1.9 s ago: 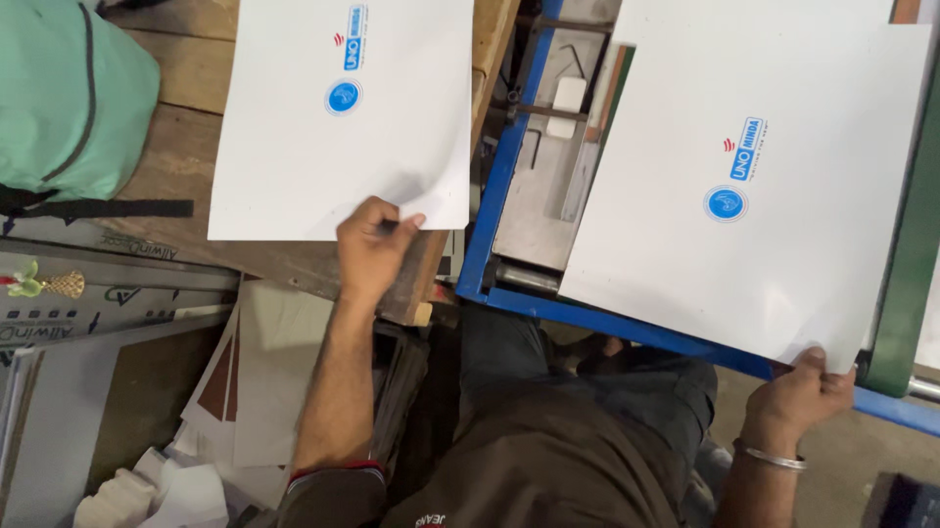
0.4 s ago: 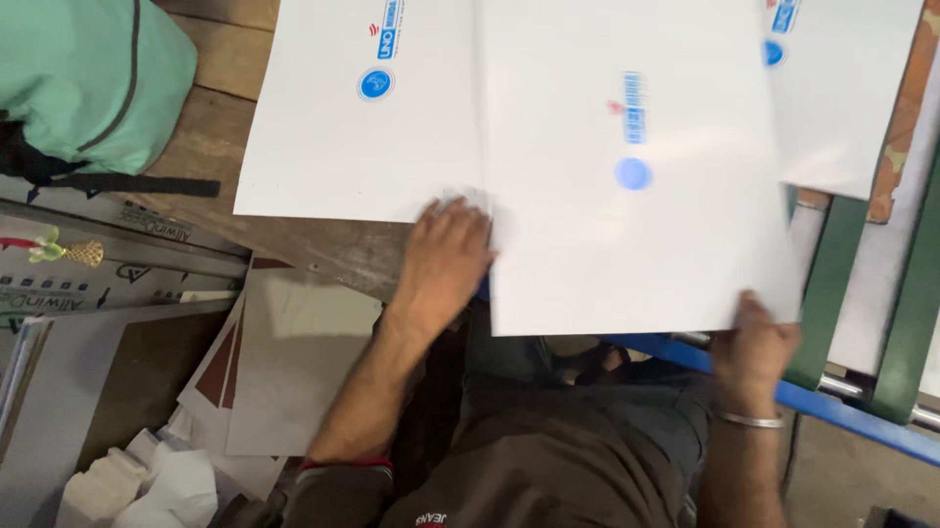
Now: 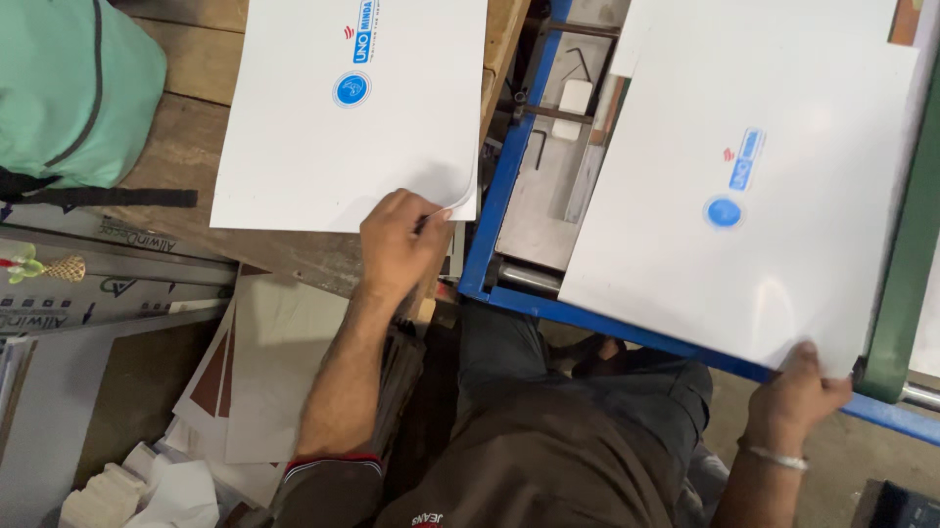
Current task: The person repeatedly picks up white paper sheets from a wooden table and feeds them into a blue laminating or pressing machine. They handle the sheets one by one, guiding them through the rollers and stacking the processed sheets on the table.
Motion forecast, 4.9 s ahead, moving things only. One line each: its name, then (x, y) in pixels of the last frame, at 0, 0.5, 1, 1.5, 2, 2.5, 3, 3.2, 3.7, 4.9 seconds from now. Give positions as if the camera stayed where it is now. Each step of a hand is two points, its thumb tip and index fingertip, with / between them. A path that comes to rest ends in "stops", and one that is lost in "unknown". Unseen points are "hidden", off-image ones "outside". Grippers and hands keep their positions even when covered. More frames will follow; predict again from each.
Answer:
white sheet with blue logo: (737, 179) (717, 168) (730, 95) (730, 95) (730, 95) hidden hidden hidden hidden hidden
white sheet with blue logo: (355, 91) (350, 89) (352, 90) (510, 119) (691, 161) (711, 187) (728, 131) (736, 99) (748, 52) hidden
white sheet with blue logo: hidden hidden hidden (291, 120) (291, 120) (353, 100) (353, 91) (351, 85) (354, 88) (724, 149)
left hand: (441, 211)/(434, 215) (431, 217)/(413, 225) (402, 211)/(400, 204) (579, 339)/(587, 278) (432, 229)/(436, 210) (440, 233)/(431, 209) (431, 240)/(418, 214) (431, 237)/(419, 214) (408, 218)/(409, 205) (438, 231)/(435, 225)
right hand: (806, 345)/(806, 334) (779, 337)/(779, 344) (705, 308)/(693, 296) (607, 266)/(605, 259) (781, 321)/(812, 295) (767, 363)/(776, 349) (789, 280)/(810, 258) (804, 231)/(816, 221) (677, 256)/(677, 233) (796, 299)/(806, 288)

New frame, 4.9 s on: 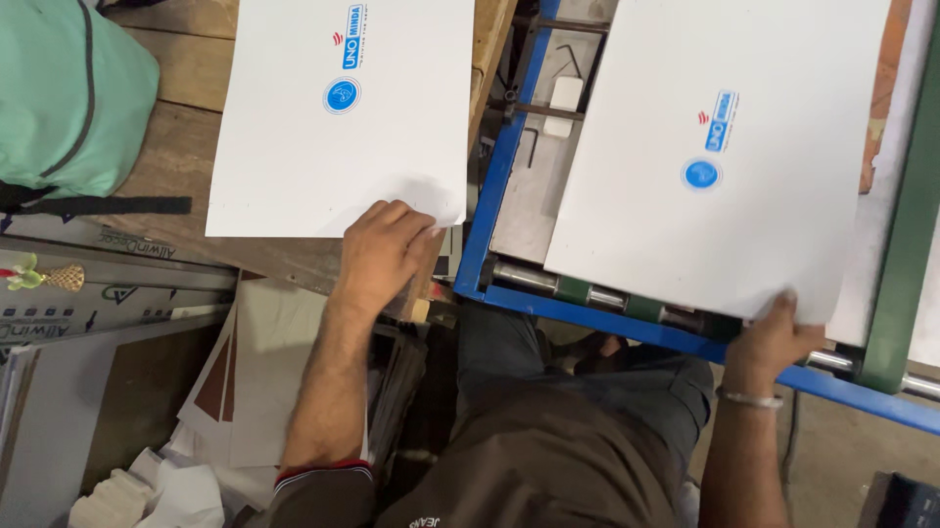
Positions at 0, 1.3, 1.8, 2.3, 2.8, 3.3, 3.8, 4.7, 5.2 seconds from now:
white sheet with blue logo: (345, 95) (720, 165) (707, 173) (647, 110) (647, 110) hidden hidden hidden hidden
white sheet with blue logo: hidden (344, 95) (351, 90) (296, 121) (399, 137) (672, 150) (700, 186) (729, 92) (729, 92)
white sheet with blue logo: hidden hidden hidden hidden (340, 110) (340, 110) (340, 110) (384, 125) (613, 159)
left hand: (430, 230)/(428, 224) (431, 218)/(428, 212) (426, 222)/(422, 221) (402, 207)/(386, 217) (576, 314)/(579, 290) (426, 230)/(428, 213) (427, 233)/(425, 217) (485, 251)/(482, 246) (453, 238)/(441, 203)
right hand: (787, 290)/(796, 280) (811, 327)/(807, 330) (768, 349)/(770, 336) (712, 321)/(701, 307) (602, 260)/(600, 262) (804, 307)/(809, 287) (787, 360)/(788, 350) (603, 295)/(594, 271) (758, 287)/(759, 272)

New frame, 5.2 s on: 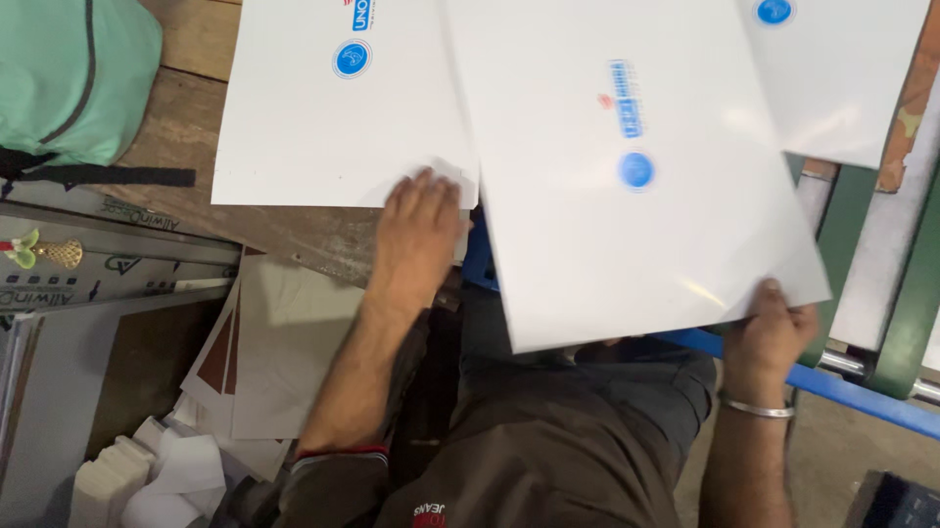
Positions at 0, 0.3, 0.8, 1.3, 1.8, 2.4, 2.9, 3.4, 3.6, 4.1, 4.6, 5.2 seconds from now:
white sheet with blue logo: (632, 147) (731, 161) (727, 178) (725, 92) (725, 92) hidden hidden hidden hidden hidden hidden hidden
white sheet with blue logo: (350, 81) (354, 83) (359, 82) (343, 89) (476, 113) (738, 155) (720, 176) (746, 104) (746, 104) (746, 104) hidden hidden
white sheet with blue logo: hidden hidden hidden hidden (268, 117) (268, 117) (351, 84) (351, 74) (370, 70) (627, 124) (728, 190) (727, 148)
left hand: (462, 223)/(451, 187) (450, 206)/(441, 196) (440, 223)/(438, 208) (417, 205)/(392, 213) (593, 320)/(600, 294) (436, 218)/(432, 202) (422, 203)/(404, 212) (386, 190)/(383, 183) (392, 175)/(393, 180) (485, 267)/(469, 218) (431, 207)/(423, 206) (436, 220)/(426, 201)
right hand: (769, 284)/(772, 269) (818, 333)/(821, 324) (780, 356)/(778, 357) (750, 310)/(750, 296) (621, 249)/(611, 249) (843, 336)/(860, 315) (794, 359)/(806, 337) (713, 303)/(701, 288) (665, 290)/(654, 270) (718, 266)/(742, 263) (766, 364)/(774, 355) (771, 304)/(777, 300)

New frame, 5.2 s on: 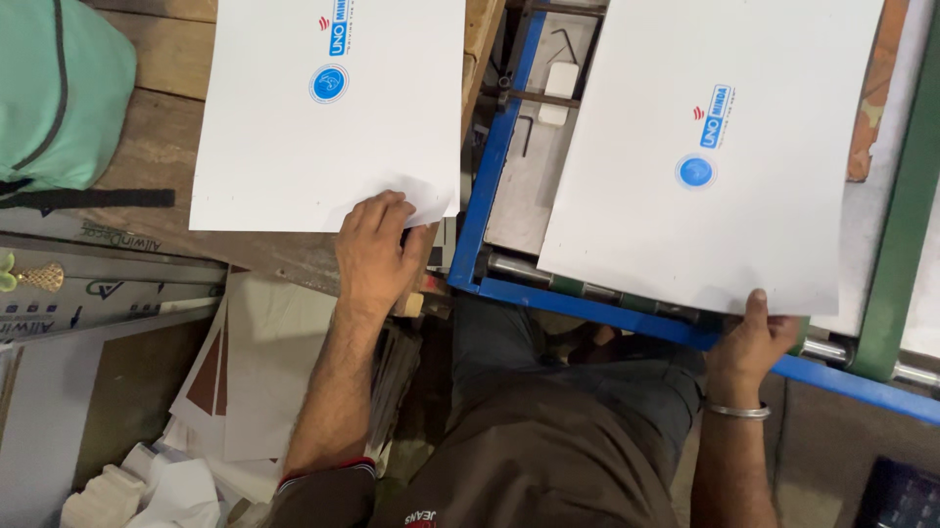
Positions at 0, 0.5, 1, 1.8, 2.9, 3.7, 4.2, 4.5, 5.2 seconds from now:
white sheet with blue logo: (705, 139) (717, 91) (717, 91) hidden hidden hidden hidden hidden hidden
white sheet with blue logo: (332, 88) (397, 110) (625, 139) (702, 176) (738, 69) hidden hidden hidden hidden
white sheet with blue logo: hidden (226, 113) (226, 113) (334, 92) (484, 138) (706, 181) (709, 133) (716, 101) (716, 101)
white sheet with blue logo: hidden hidden hidden hidden (259, 109) (326, 90) (337, 87) (328, 87) (620, 147)
left hand: (419, 226)/(408, 207) (498, 253)/(505, 241) (432, 227)/(428, 194) (427, 233)/(425, 215) (536, 303)/(530, 252) (423, 221)/(421, 206) (429, 224)/(424, 200) (386, 190)/(387, 185) (443, 234)/(431, 195)
right hand: (756, 292)/(762, 288) (609, 291)/(601, 257) (760, 276)/(774, 261) (783, 354)/(786, 340) (641, 252)/(629, 263) (772, 362)/(786, 339) (778, 289)/(775, 282) (666, 285)/(656, 270) (772, 278)/(776, 263)

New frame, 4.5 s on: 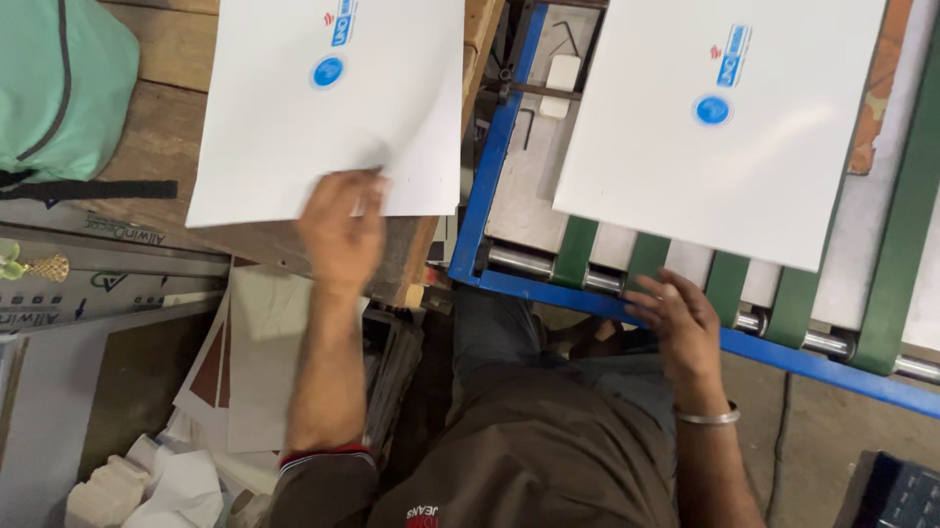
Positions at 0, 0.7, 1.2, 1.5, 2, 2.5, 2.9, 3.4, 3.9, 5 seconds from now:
white sheet with blue logo: (331, 85) (621, 147) (713, 183) (703, 173) (713, 98) (713, 98) (713, 98) hidden hidden hidden
white sheet with blue logo: hidden (333, 89) (333, 89) (335, 89) (330, 89) (476, 120) (643, 147) (709, 186) (708, 141) (837, 57)
white sheet with blue logo: hidden hidden hidden hidden hidden (258, 115) (258, 115) (336, 90) (335, 86) (647, 137)
left hand: (387, 188)/(388, 183) (443, 233)/(432, 194) (433, 231)/(430, 208) (423, 237)/(417, 209) (394, 213)/(397, 200) (574, 333)/(580, 288) (420, 229)/(410, 206) (416, 220)/(408, 201) (413, 223)/(403, 196) (433, 217)/(429, 180)
right hand: (666, 286)/(656, 271) (771, 280)/(775, 265) (797, 371)/(808, 355) (779, 357)/(782, 345) (735, 301)/(727, 288) (594, 270)/(589, 265) (787, 285)/(790, 270) (783, 358)/(790, 350) (793, 291)/(802, 283) (782, 284)/(790, 273)

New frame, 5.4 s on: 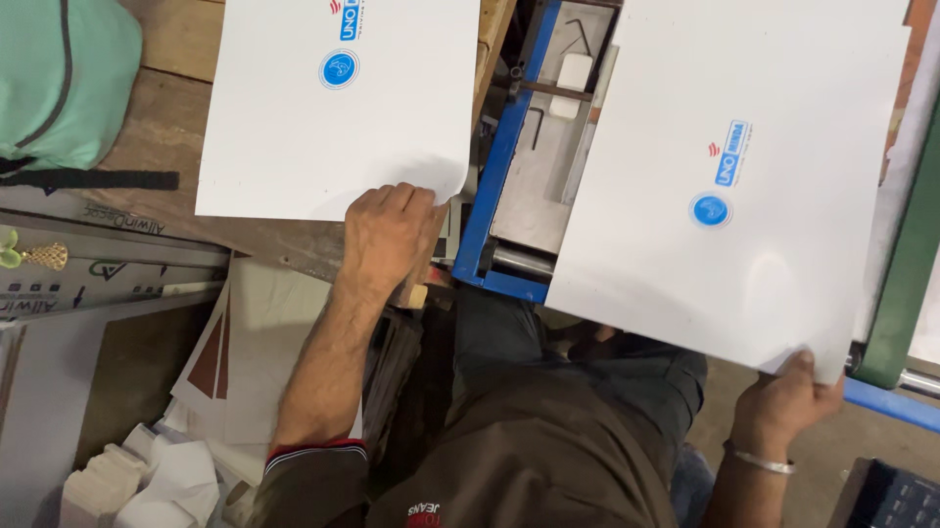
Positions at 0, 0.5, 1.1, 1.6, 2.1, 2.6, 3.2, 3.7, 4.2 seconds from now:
white sheet with blue logo: (723, 176) (722, 146) (775, 78) (775, 78) hidden hidden hidden hidden hidden
white sheet with blue logo: (342, 82) (341, 78) (336, 75) (584, 121) (742, 168) (724, 147) (780, 77) (780, 77) hidden
white sheet with blue logo: hidden hidden hidden (327, 82) (345, 77) (345, 74) (393, 104) (608, 146) (724, 176)
white sheet with blue logo: hidden hidden hidden hidden hidden hidden (230, 113) (230, 113) (340, 76)
left hand: (432, 206)/(425, 203) (425, 225)/(422, 197) (364, 171)/(363, 173) (506, 268)/(493, 218) (423, 200)/(424, 186) (428, 213)/(418, 187) (469, 224)/(473, 211) (460, 245)/(449, 201) (438, 202)/(435, 185)
right hand: (806, 348)/(818, 331) (798, 314)/(806, 301) (696, 286)/(687, 267) (704, 256)/(708, 252) (806, 343)/(814, 329) (785, 315)/(785, 315) (624, 274)/(615, 249) (754, 271)/(765, 265) (804, 349)/(811, 340)

